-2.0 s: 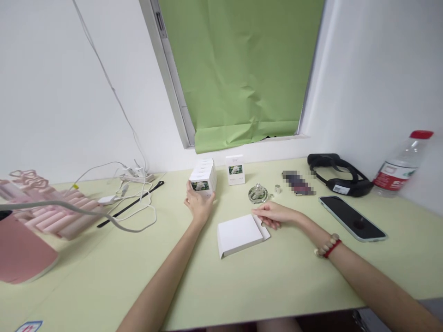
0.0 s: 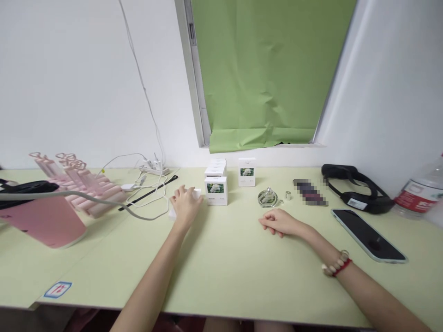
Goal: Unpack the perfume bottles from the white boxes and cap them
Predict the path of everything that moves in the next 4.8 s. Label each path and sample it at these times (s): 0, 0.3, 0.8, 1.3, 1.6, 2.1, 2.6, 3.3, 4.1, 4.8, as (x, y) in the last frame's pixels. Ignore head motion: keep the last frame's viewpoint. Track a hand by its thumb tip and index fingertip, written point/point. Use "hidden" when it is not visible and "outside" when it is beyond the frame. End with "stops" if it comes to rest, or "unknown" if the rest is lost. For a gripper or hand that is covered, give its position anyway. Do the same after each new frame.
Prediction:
white cardboard insert: (184, 204) (178, 213) (184, 209) stops
white perfume box with green flower picture: (216, 190) (216, 190) (217, 190) (216, 190) (220, 192) (242, 210) (245, 215) (246, 214) (244, 209) (245, 215)
left hand: (200, 196)/(195, 189) (199, 193)/(195, 187) (227, 201)/(213, 181) (226, 199)/(204, 186) (225, 198)/(217, 193) (237, 217)/(239, 216) (244, 223)/(245, 223) (248, 226)/(250, 202) (245, 219)/(243, 196) (246, 226)/(247, 202)
right hand: (259, 221)/(266, 230) (260, 221)/(267, 231) (260, 221)/(266, 230) (260, 221)/(266, 231) (259, 220)/(266, 230) (257, 207)/(253, 212) (258, 208)/(253, 215) (257, 215)/(253, 209) (259, 212)/(251, 205) (256, 218)/(253, 213)

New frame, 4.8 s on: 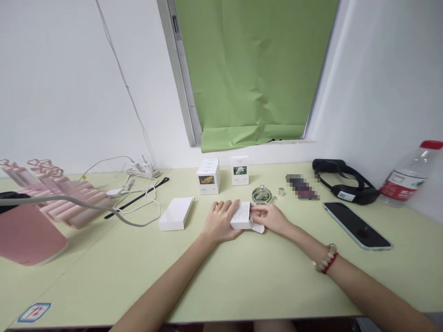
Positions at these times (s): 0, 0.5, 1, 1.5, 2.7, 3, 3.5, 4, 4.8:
white perfume box with green flower picture: (239, 215) (240, 214) (234, 209) (234, 209) (214, 194) stops
round glass perfume bottle: hidden hidden (247, 206) (251, 204) (261, 213) (260, 213) (248, 215) (253, 221) (252, 221)
small clear perfume cap: hidden hidden (261, 200) (267, 195) hidden hidden (250, 202) stops
left hand: (241, 226)/(241, 202) (242, 224)/(240, 204) (234, 219)/(232, 200) (234, 218)/(231, 200) (216, 194)/(204, 186) (238, 209)/(232, 194) (257, 223)/(248, 197) (254, 219)/(254, 215) (254, 218)/(252, 219)
right hand: (250, 217)/(248, 212) (250, 213)/(245, 211) (258, 200)/(256, 201) (264, 193)/(263, 198) (254, 204)/(259, 197) (254, 205)/(258, 196) (250, 211)/(248, 204) (248, 212)/(252, 207) (250, 212)/(246, 203)

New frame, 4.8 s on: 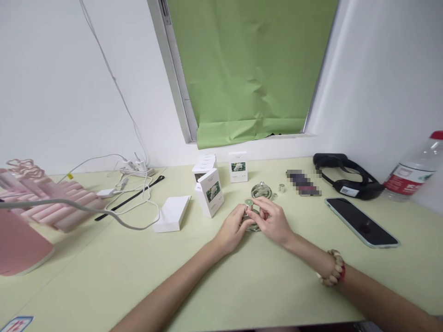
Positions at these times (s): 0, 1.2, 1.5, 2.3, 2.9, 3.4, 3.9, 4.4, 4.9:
round glass perfume bottle: (251, 221) (252, 223) (252, 222) (251, 219) (248, 218) (248, 218) (249, 218) (255, 212) (260, 198)
small clear perfume cap: (248, 204) (251, 202) (251, 201) (258, 196) (281, 182) (281, 187) (281, 193) hidden hidden
left hand: (253, 218)/(251, 219) (255, 220)/(256, 213) (256, 220)/(255, 211) (256, 220)/(252, 210) (245, 213)/(249, 200) (247, 215)/(249, 199) (254, 221)/(253, 208) (256, 218)/(247, 199) (266, 205)/(251, 185)
right hand: (250, 211)/(245, 202) (249, 210)/(244, 200) (248, 210)/(245, 200) (252, 198)/(251, 200) (278, 183)/(282, 175) (279, 187)/(281, 184) (248, 202)/(245, 202) (274, 197)/(271, 197) (278, 200)/(272, 200)

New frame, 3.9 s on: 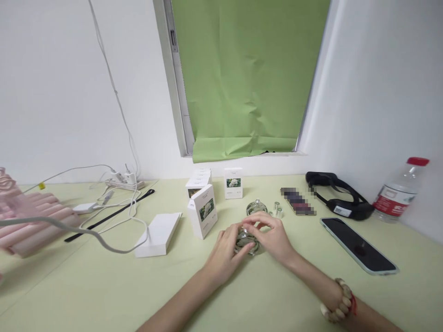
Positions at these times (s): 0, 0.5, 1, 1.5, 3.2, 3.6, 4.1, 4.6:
round glass perfume bottle: (246, 241) (255, 232) (259, 217) stops
white perfume box with green flower picture: (233, 184) (233, 184) (233, 184) (233, 184) hidden (242, 185) (237, 181) (237, 180)
left hand: (252, 244)/(250, 229) (254, 240)/(244, 218) (264, 225)/(248, 202) (263, 228)/(252, 209) (260, 228)/(246, 211) stops
right hand: (246, 223)/(243, 222) (272, 216)/(268, 216) (276, 219)/(270, 219) (276, 215)/(271, 215) unknown

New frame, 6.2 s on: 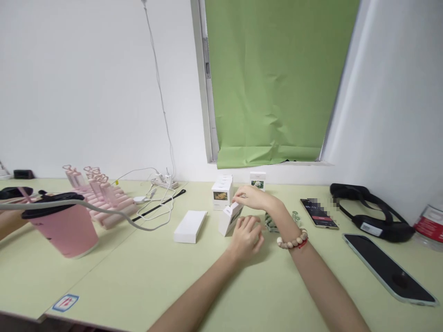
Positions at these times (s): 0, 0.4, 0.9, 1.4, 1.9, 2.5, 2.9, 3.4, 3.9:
white perfume box with green flower picture: (230, 219) (235, 212) (240, 216) (238, 213) (233, 212) (239, 217) (244, 222) stops
left hand: (259, 233)/(265, 228) (239, 213)/(232, 197) (238, 212)/(237, 210) (236, 207)/(221, 192) (242, 212)/(222, 195) (251, 219)/(230, 199) (255, 224)/(237, 201) (256, 222)/(231, 196) (253, 221)/(229, 195)
right hand: (235, 200)/(233, 205) (236, 213)/(232, 214) (238, 208)/(238, 206) (249, 204)/(238, 196) (231, 198)/(236, 204) (234, 208)/(245, 214) (245, 216)/(246, 216) (256, 212)/(252, 214) (258, 173)/(256, 172)

